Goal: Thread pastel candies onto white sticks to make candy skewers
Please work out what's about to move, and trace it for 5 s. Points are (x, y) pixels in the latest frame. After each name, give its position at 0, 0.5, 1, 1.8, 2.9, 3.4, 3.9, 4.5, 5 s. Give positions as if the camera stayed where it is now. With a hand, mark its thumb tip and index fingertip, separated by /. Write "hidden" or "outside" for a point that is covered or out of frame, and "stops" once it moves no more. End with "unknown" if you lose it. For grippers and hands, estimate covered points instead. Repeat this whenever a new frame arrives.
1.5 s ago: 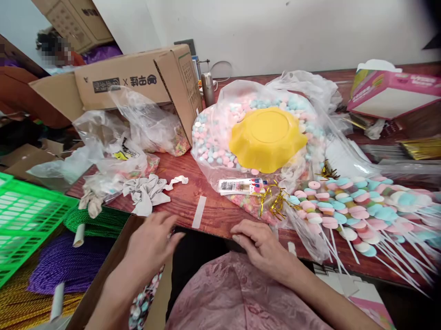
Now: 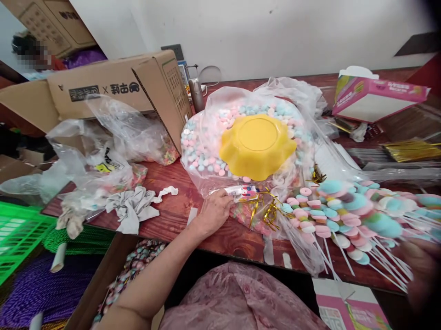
pastel candy skewer on a white stick: hidden (272, 216) (279, 229) (271, 241) (216, 256) (216, 260) (217, 271) (238, 256) (228, 234)
clear printed candy wrapper: (236, 192) (230, 212) (235, 227) (236, 241) (236, 237) (244, 244) (247, 249) (261, 243) (243, 233)
left hand: (231, 202)/(233, 207) (230, 215)/(225, 217) (229, 228)/(225, 230) (233, 241)/(232, 244) (231, 237)/(228, 239) (236, 245)/(237, 243) (242, 251)/(244, 252) (240, 255)/(248, 247) (226, 240)/(230, 240)

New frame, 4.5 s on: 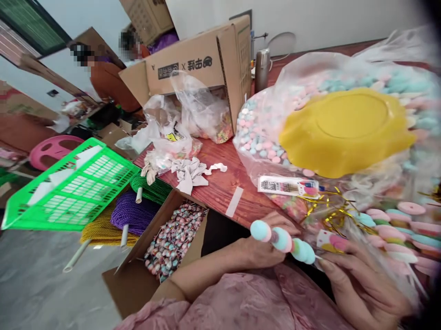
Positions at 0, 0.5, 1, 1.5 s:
pastel candy skewer on a white stick: (286, 243) (277, 219) (282, 221) hidden
clear printed candy wrapper: (324, 240) (296, 224) (287, 223) (280, 222)
left hand: (285, 244)/(298, 240) (269, 226)/(272, 227) (263, 218)/(268, 224) (266, 221)/(262, 226)
right hand: (322, 258)/(317, 260) (309, 240)/(307, 250) (315, 243)/(311, 254) unknown

